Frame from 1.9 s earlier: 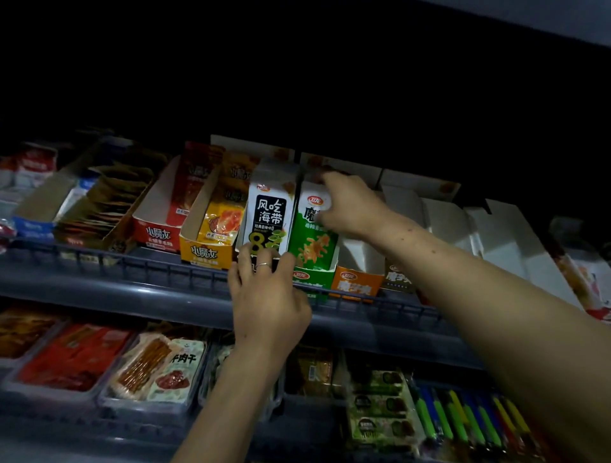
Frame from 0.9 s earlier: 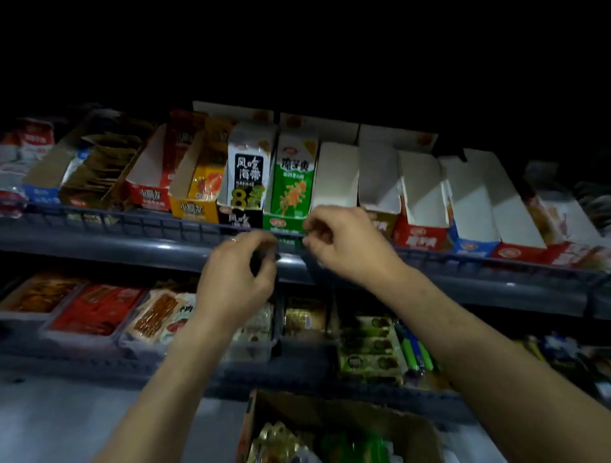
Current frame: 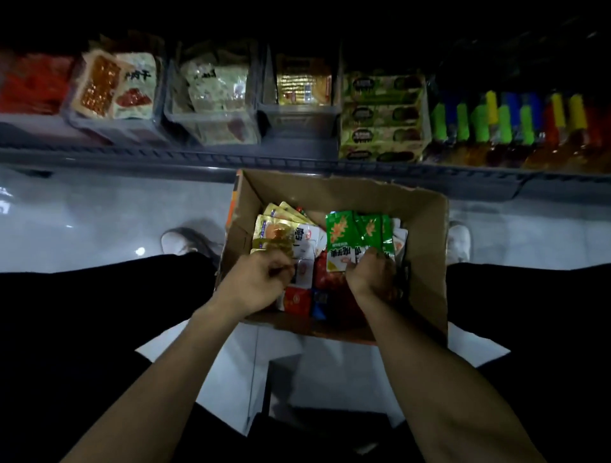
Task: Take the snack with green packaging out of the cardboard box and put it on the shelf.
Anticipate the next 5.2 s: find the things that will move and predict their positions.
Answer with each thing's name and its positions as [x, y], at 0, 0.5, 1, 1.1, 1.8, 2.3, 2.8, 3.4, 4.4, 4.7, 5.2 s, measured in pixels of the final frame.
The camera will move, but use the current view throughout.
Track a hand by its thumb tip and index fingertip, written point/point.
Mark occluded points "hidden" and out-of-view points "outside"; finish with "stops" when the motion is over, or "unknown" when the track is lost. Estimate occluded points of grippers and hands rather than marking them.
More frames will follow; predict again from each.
bunch of green snack packets: [341, 239] [339, 237] [324, 262] [321, 259] [263, 260] [300, 245] [325, 243] [312, 231] outside outside outside
left hand: [288, 271]/[297, 272] [295, 271]/[301, 271] [309, 273]/[303, 221] [308, 268]/[304, 246] [264, 271]/[256, 265] [292, 258]/[292, 252] [320, 262]/[309, 240] [313, 241]/[298, 242] outside outside outside
right hand: [348, 263]/[366, 259] [347, 255]/[347, 254] [342, 251]/[333, 249] [337, 248]/[330, 246] unknown

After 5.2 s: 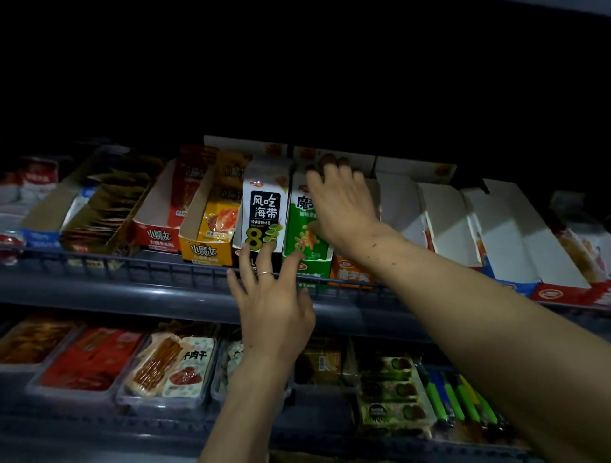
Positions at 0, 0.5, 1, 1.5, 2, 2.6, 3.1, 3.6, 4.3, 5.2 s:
bunch of green snack packets: [307, 224] [323, 228] stops
bunch of green snack packets: hidden outside outside outside outside outside outside outside [379, 416] [409, 414]
left hand: [302, 290]/[299, 253] [327, 322]/[329, 323] outside outside outside outside outside outside [367, 452]/[376, 413] [397, 441]/[379, 406]
right hand: [317, 218]/[312, 177] [360, 318]/[355, 306] outside outside outside outside outside outside [398, 425]/[391, 414] [439, 408]/[433, 390]

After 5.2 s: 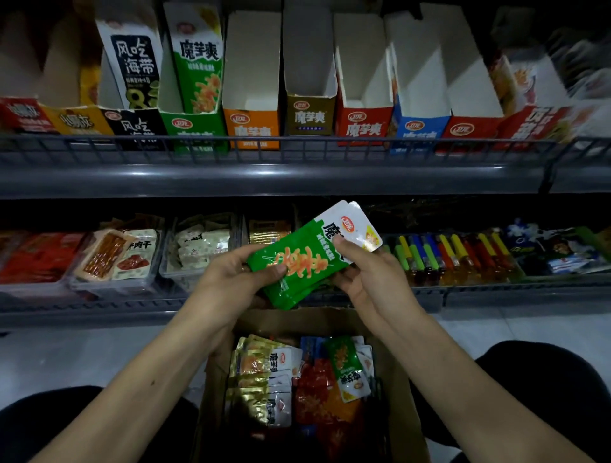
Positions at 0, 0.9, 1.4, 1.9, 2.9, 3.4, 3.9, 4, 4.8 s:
bunch of green snack packets: [311, 256] [312, 143] [215, 16] [211, 81] [203, 76] [193, 60] stops
green snack packet: [347, 368] [347, 368] [347, 368] [347, 368] [347, 368] [347, 368] [347, 368] [346, 364] [313, 370]
left hand: [287, 272]/[282, 252] [218, 134]/[223, 111] [184, 149]/[182, 116] [183, 148]/[184, 121] [179, 147]/[174, 108] [229, 327]/[239, 326] [291, 432]/[298, 433] [291, 436]/[300, 438] [292, 377]/[285, 347]
right hand: [330, 244]/[332, 233] [301, 136]/[307, 113] outside [200, 75]/outside [197, 60]/[179, 18] [293, 331]/[296, 317] [347, 397]/[356, 385] [348, 390]/[362, 379] [343, 342]/[339, 340]

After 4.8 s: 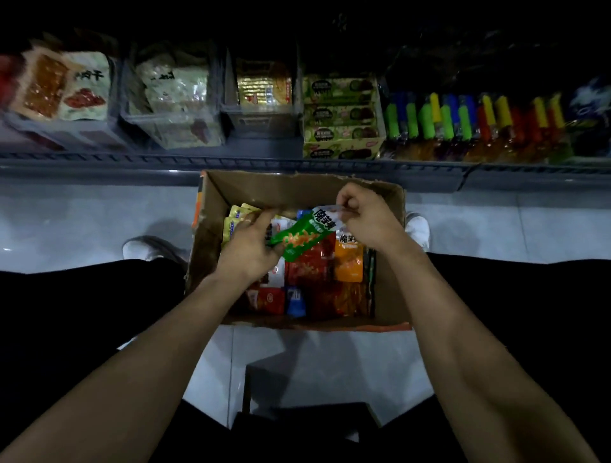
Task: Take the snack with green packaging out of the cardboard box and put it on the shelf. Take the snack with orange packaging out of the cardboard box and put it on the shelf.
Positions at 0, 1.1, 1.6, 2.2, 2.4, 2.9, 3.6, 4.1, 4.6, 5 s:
green snack packet: [305, 232] hidden outside outside stops
left hand: [284, 242]/[278, 213] outside outside outside [188, 155]/[194, 157] [240, 285]/[244, 282] [246, 292]/[251, 298] [247, 298]/[254, 291] [246, 303]/[252, 305] [289, 272]/[293, 260]

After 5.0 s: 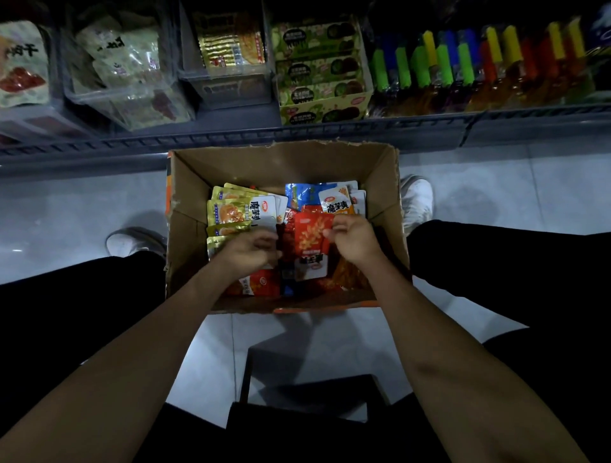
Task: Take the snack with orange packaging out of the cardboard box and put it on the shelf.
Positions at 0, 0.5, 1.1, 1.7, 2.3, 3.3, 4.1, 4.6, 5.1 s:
red snack packet: [311, 244] [273, 239] [283, 252] [292, 273] [311, 279] stops
green snack packet: hidden hidden hidden [375, 184] [344, 202] hidden hidden hidden hidden
orange snack packet: hidden hidden hidden [356, 212] [302, 211] stops
left hand: [279, 254]/[282, 241] [274, 243]/[273, 239] [280, 254]/[278, 251] [304, 247]/[307, 236] [280, 212]/[284, 211] outside unknown
right hand: [324, 231]/[322, 229] [352, 238]/[343, 233] [337, 245]/[342, 242] [377, 210]/[368, 203] [355, 195]/[354, 190] unknown

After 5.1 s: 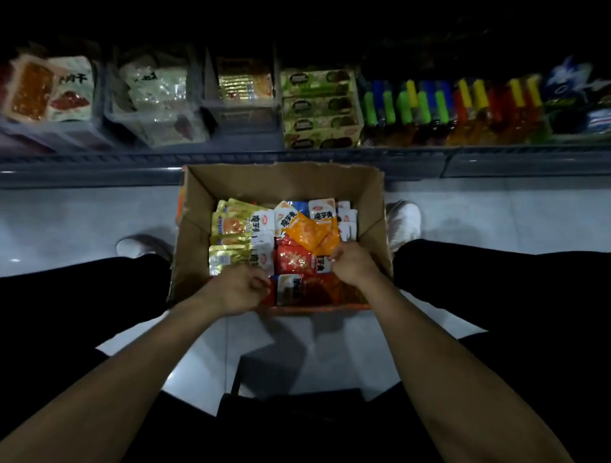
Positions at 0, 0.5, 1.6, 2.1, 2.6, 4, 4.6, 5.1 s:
bunch of orange snack packets: hidden hidden [261, 263] [264, 265] [279, 253] [260, 114] outside outside
left hand: [264, 290]/[270, 288] [274, 292]/[280, 293] [253, 250]/[248, 248] [258, 250]/[253, 247] [270, 241]/[266, 237] [217, 56]/[235, 42] outside outside
right hand: [335, 261]/[333, 261] [333, 267]/[339, 265] [321, 275]/[333, 273] [345, 255]/[345, 251] [337, 242]/[336, 239] [260, 111]/[250, 57] outside unknown

